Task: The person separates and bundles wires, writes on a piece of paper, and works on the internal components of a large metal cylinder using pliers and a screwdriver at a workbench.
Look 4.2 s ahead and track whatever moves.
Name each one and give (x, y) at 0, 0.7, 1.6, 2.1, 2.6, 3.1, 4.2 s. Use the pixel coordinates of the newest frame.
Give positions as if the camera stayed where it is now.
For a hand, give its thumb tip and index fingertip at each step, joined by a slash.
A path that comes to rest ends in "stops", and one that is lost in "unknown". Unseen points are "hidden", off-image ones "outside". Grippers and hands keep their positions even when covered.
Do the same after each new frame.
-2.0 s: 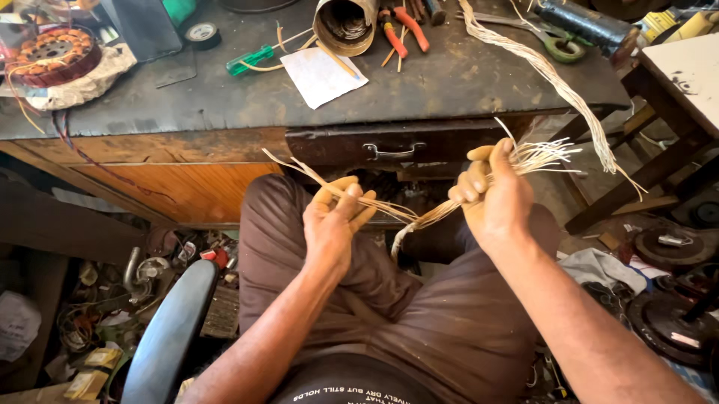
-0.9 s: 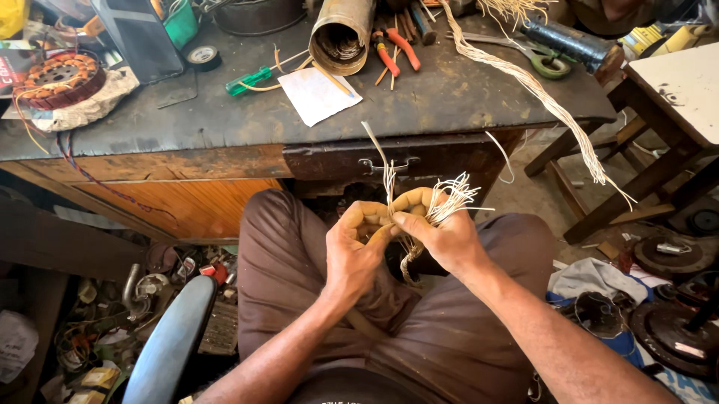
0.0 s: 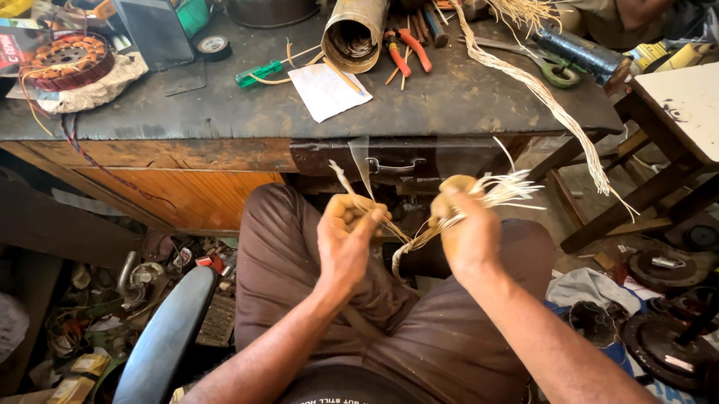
frayed bundle of cream wires: (447, 218) (445, 215) (447, 210) (450, 197) (435, 199) (437, 213) (449, 220)
left hand: (377, 210)/(370, 206) (376, 207)/(372, 198) (372, 209)/(367, 202) (385, 187)/(388, 186) (377, 182)/(379, 184) (397, 196)/(397, 196) (400, 205)/(400, 200)
right hand: (452, 191)/(447, 190) (440, 184)/(437, 189) (452, 182)/(442, 184) (464, 161)/(444, 170) (462, 166)/(423, 176) (415, 204)/(415, 191) (421, 211)/(422, 196)

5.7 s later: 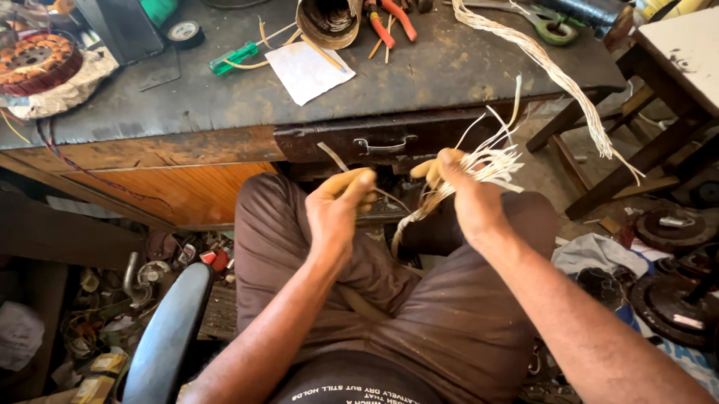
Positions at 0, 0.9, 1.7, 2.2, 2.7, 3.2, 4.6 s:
frayed bundle of cream wires: (449, 189) (555, 119) (460, 71) outside outside outside outside
thin yellowish pen: (322, 53) (322, 53) (322, 53) (322, 53) (322, 53) (322, 53) (338, 39)
left hand: (368, 175)/(370, 171) (429, 176)/(429, 173) outside outside (253, 72)/(238, 51) (269, 82)/(272, 66) (292, 104)/(283, 79)
right hand: (444, 157)/(431, 179) (641, 67)/(587, 85) (523, 122)/(499, 85) (548, 22)/(512, 43) outside (364, 45)/(376, 37) (314, 55)/(316, 51)

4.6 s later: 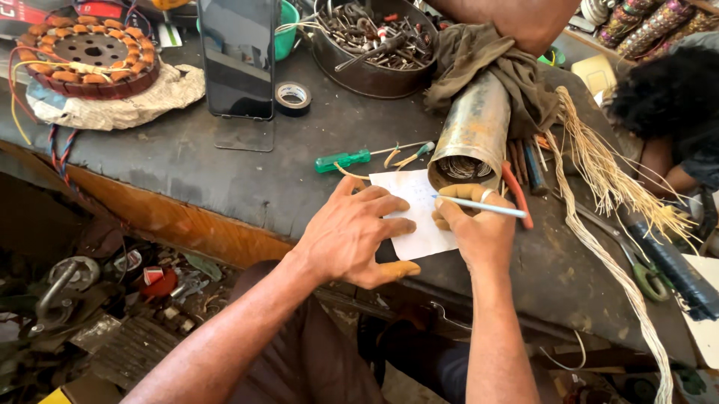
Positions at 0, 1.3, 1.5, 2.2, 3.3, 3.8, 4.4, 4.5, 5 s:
long twisted bundle of white wires: (601, 256) (601, 256) (601, 256) (601, 256) (601, 256) (601, 256) (623, 293) (632, 310) outside
thin yellowish pen: (479, 205) (474, 202) (475, 201) (478, 201) (432, 201) (445, 210) stops
left hand: (413, 270)/(408, 228) (411, 252)/(407, 226) (411, 252)/(406, 225) (412, 252)/(407, 224) (414, 245)/(394, 222) (421, 237)/(416, 210) (423, 240)/(420, 210) (421, 239)/(415, 210) (422, 260)/(417, 240)
right hand: (440, 201)/(441, 195) (439, 200)/(438, 196) (439, 200)/(440, 195) (441, 199)/(440, 193) (429, 223)/(456, 216) (458, 232)/(467, 227) (640, 321)/(660, 319) (645, 336)/(658, 331) outside

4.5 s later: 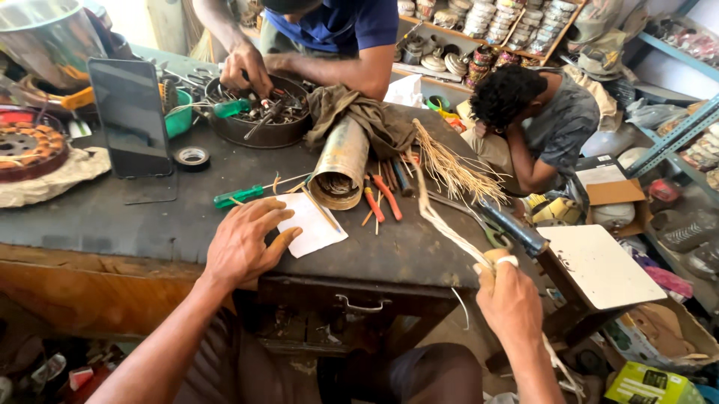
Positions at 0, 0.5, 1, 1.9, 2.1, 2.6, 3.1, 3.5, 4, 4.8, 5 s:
long twisted bundle of white wires: (477, 256) (559, 300) (631, 331) (480, 308) (412, 308) (349, 308) (323, 285) (385, 242) (379, 231) (417, 240) (417, 243)
left hand: (297, 232)/(290, 213) (292, 242)/(283, 227) (449, 350)/(472, 299) (364, 386)/(370, 331) (346, 388)/(353, 343) (321, 374)/(323, 362) (327, 327)/(328, 315) (357, 324)/(352, 311) (354, 302)/(354, 294) (357, 312)/(357, 307) (348, 302)/(359, 309)
right hand: (481, 268)/(489, 262) (628, 389)/(635, 369) outside (416, 381)/(412, 372) (346, 391)/(342, 379) (325, 362)/(322, 364) (337, 354)/(336, 343) (361, 297)/(361, 293) (361, 278)/(364, 276) (389, 267)/(393, 262) (382, 272)/(386, 262)

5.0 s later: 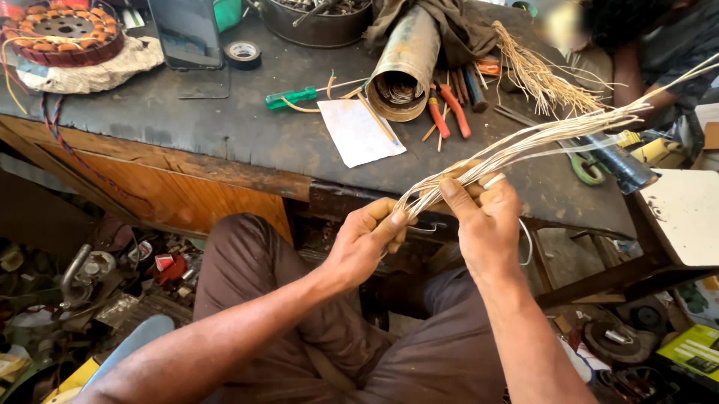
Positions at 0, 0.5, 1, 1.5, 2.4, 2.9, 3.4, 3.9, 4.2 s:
long twisted bundle of white wires: (483, 166) (455, 162) (447, 161) (437, 169) (408, 167) (412, 161) (413, 156) (416, 147) (438, 108)
left hand: (403, 213)/(414, 223) (411, 223)/(416, 221) (405, 221)/(402, 218) (392, 205)/(396, 205) (393, 203)/(394, 200) (403, 214)/(403, 203) (406, 210)/(407, 203) (409, 190)/(411, 183) (419, 149)/(421, 144)
right hand: (446, 183)/(450, 173) (433, 188)/(460, 153) (424, 188)/(439, 168) (430, 199)/(432, 172) (429, 193)/(432, 174) (424, 193)/(421, 189) (428, 189)/(429, 187) (441, 174)/(437, 173) (453, 149)/(450, 148)

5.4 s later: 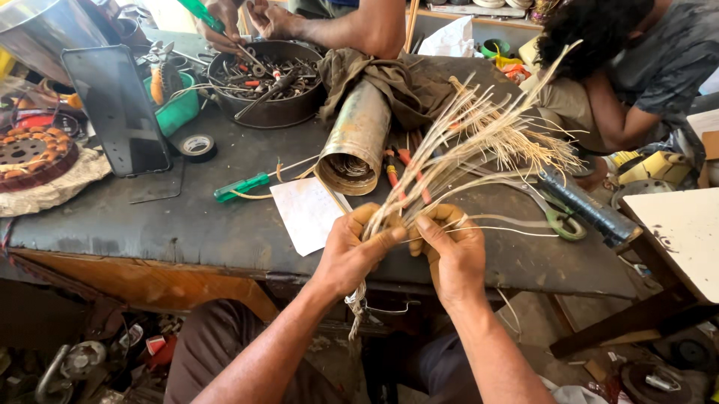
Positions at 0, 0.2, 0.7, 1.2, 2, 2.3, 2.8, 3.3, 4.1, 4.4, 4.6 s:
long twisted bundle of white wires: (416, 191) (399, 189) (379, 188) (380, 188) (381, 187) (385, 193) (386, 197) (389, 200) (415, 204) (415, 215) (409, 218)
left hand: (402, 232)/(397, 230) (398, 228)/(393, 226) (389, 220)/(386, 220) (388, 219)/(386, 220) (389, 220)/(385, 219) (392, 224)/(388, 219) (394, 228)/(391, 222) (397, 231)/(394, 224) (399, 246)/(399, 239) (403, 252)/(403, 244) (405, 253)/(402, 250)
right hand: (424, 219)/(423, 214) (423, 220)/(422, 218) (425, 222)/(424, 221) (434, 218)/(424, 212) (436, 224)/(429, 220) (425, 216)/(423, 211) (424, 221)/(424, 208) (426, 219)/(421, 214) (405, 230)/(402, 214) (414, 238)/(410, 228) (424, 239)/(416, 236)

